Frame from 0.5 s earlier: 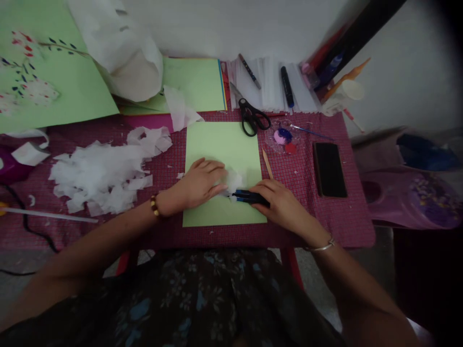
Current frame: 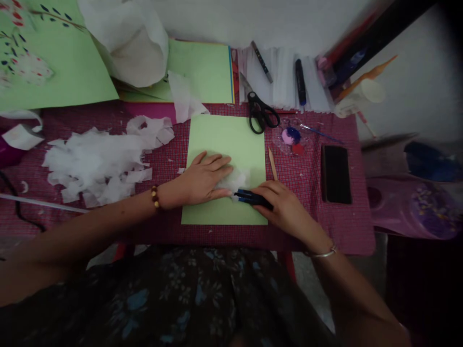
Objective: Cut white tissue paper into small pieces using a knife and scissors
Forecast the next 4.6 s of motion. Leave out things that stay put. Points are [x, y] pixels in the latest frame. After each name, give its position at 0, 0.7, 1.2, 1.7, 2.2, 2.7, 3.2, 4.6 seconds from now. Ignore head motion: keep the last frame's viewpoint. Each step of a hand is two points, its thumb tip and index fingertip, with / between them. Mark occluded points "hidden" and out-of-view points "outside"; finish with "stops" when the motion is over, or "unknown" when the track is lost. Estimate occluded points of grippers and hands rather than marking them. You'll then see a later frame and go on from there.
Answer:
blue and black utility knife: [250, 198] [250, 201] [250, 199] [240, 198] [238, 203] [240, 203] [235, 200] [232, 199]
left hand: [231, 194]/[234, 171] [224, 185]/[231, 168] [225, 187]/[231, 168] [225, 186]/[230, 168] [225, 184]/[230, 167] [208, 186]/[215, 165] stops
right hand: [256, 204]/[249, 194] [256, 208]/[249, 198] [256, 205]/[249, 195] [246, 204]/[238, 194] [247, 209]/[240, 201] [246, 209]/[240, 200] [240, 206]/[233, 196] [237, 205]/[229, 195]

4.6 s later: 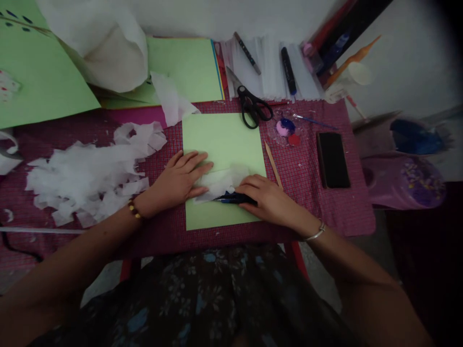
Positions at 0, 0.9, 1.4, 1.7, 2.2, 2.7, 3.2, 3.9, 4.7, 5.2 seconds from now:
blue and black utility knife: [235, 199] [247, 217] [275, 204] [276, 204] [296, 193] [297, 187] [300, 198] stops
white tissue paper strip: [218, 183] [218, 183] [218, 183] [218, 183] [218, 183] [218, 183] [226, 179] [223, 181] [231, 180] [224, 181]
white tissue paper piece: [216, 180] [216, 180] [233, 180] [123, 107] [129, 123] stops
left hand: [206, 189]/[212, 166] [196, 179]/[203, 166] [216, 178]/[225, 171] [130, 121]/[122, 117] [192, 175]/[193, 163] [213, 191]/[214, 193] [226, 193]/[226, 194] [215, 202]/[218, 204] [227, 189]/[226, 190] [210, 183]/[211, 172]
right hand: [241, 204]/[232, 194] [257, 229]/[252, 216] [279, 217]/[279, 205] [279, 215]/[279, 204] [298, 205]/[305, 195] [280, 202]/[276, 190] [247, 191]/[237, 175] [249, 185]/[240, 169] [255, 195]/[246, 179] [246, 173]/[243, 161]

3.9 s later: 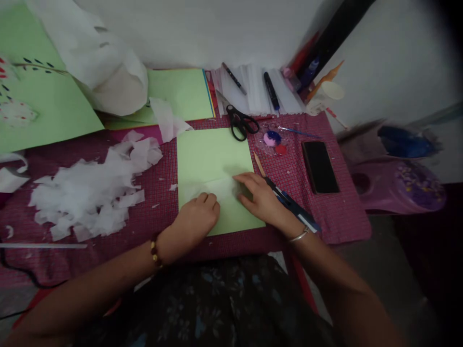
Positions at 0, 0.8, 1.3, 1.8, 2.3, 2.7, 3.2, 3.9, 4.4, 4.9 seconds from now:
white tissue paper strip: [216, 191] [223, 190] [217, 191] [211, 190] [219, 190] [228, 200] [225, 213] [222, 218] [217, 213] [217, 212]
left hand: [209, 212]/[212, 214] [219, 198]/[220, 200] [203, 193]/[204, 183] [197, 193]/[194, 187] [229, 228]/[236, 214] [220, 216]/[230, 201] [209, 221]/[207, 226] [199, 230]/[200, 232] [196, 216]/[189, 224] [195, 216]/[188, 225]
right hand: [241, 194]/[231, 179] [246, 203]/[236, 188] [238, 183]/[234, 172] [237, 174]/[230, 170] [241, 223]/[227, 207] [247, 213]/[243, 213] [249, 222]/[236, 211] [246, 226]/[244, 227] [244, 210]/[243, 214] [242, 207]/[244, 212]

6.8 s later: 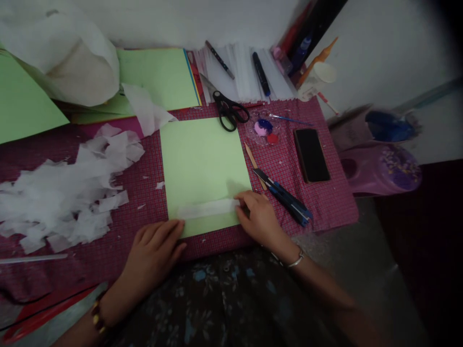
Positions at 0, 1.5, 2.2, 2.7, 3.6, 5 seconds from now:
blue and black utility knife: [281, 196] [276, 193] [265, 209] [263, 213] [264, 226] [259, 213]
white tissue paper strip: [208, 208] [234, 206] [235, 209] [233, 210] [234, 213] [210, 206]
left hand: [181, 239]/[184, 225] [238, 208]/[234, 210] [239, 209]/[231, 212] [236, 208]/[233, 194] [243, 207]/[253, 186] [204, 235]/[210, 217]
right hand: [239, 205]/[233, 201] [286, 206]/[281, 189] [279, 213]/[267, 203] [276, 219]/[264, 207] [281, 235]/[270, 219] [273, 220]/[261, 206]

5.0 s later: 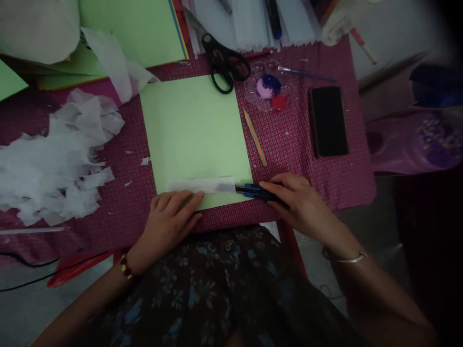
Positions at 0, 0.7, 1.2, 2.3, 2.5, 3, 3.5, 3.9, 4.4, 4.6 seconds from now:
blue and black utility knife: [257, 192] [249, 194] [251, 196] [242, 196] [240, 199] [243, 203] [248, 195] [248, 191] [244, 190] [242, 188]
white tissue paper strip: [202, 184] [198, 186] [223, 187] [214, 190] [213, 192] [199, 185] [203, 180] [201, 182] [204, 183] [205, 186]
left hand: [196, 214]/[202, 196] [197, 212]/[204, 196] [228, 187]/[233, 160] [228, 180]/[235, 161] [228, 182]/[235, 160] [189, 192]/[193, 176] [173, 190]/[178, 188] [166, 203]/[173, 198] [167, 191]/[164, 197] [174, 203]/[168, 205]
right hand: [271, 200]/[257, 184] [262, 201]/[246, 188] [263, 202]/[250, 190] [254, 202]/[243, 190] [252, 208]/[242, 194] [256, 212]/[247, 198] [258, 203]/[248, 189] [257, 199]/[247, 186] [256, 196]/[244, 185] [255, 192]/[243, 181]

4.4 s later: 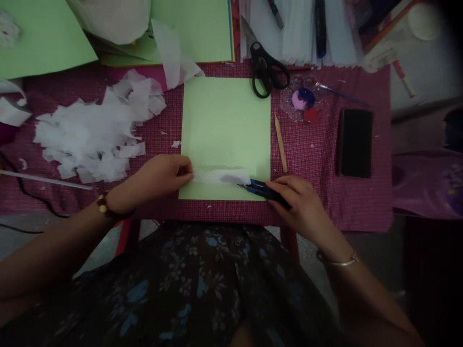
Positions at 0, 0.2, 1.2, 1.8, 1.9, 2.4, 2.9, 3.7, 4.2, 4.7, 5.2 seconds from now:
blue and black utility knife: [262, 190] [260, 187] [250, 183] [247, 186] [246, 186] [251, 192] [238, 188] [243, 193] [240, 190] [243, 196] [238, 193]
left hand: [189, 175]/[185, 180] [193, 187]/[187, 188] [207, 177]/[206, 154] [224, 174]/[226, 151] [228, 173]/[232, 150] [227, 176]/[233, 150] [227, 175]/[233, 150] [212, 180]/[219, 158] stops
right hand: [272, 198]/[263, 184] [272, 194]/[263, 181] [264, 186]/[254, 176] [260, 188]/[248, 178] [259, 188]/[248, 178] [264, 201]/[256, 189] [251, 192]/[241, 183] [256, 200]/[245, 189] [251, 195]/[238, 183] [258, 204]/[248, 192] [250, 198]/[238, 186]

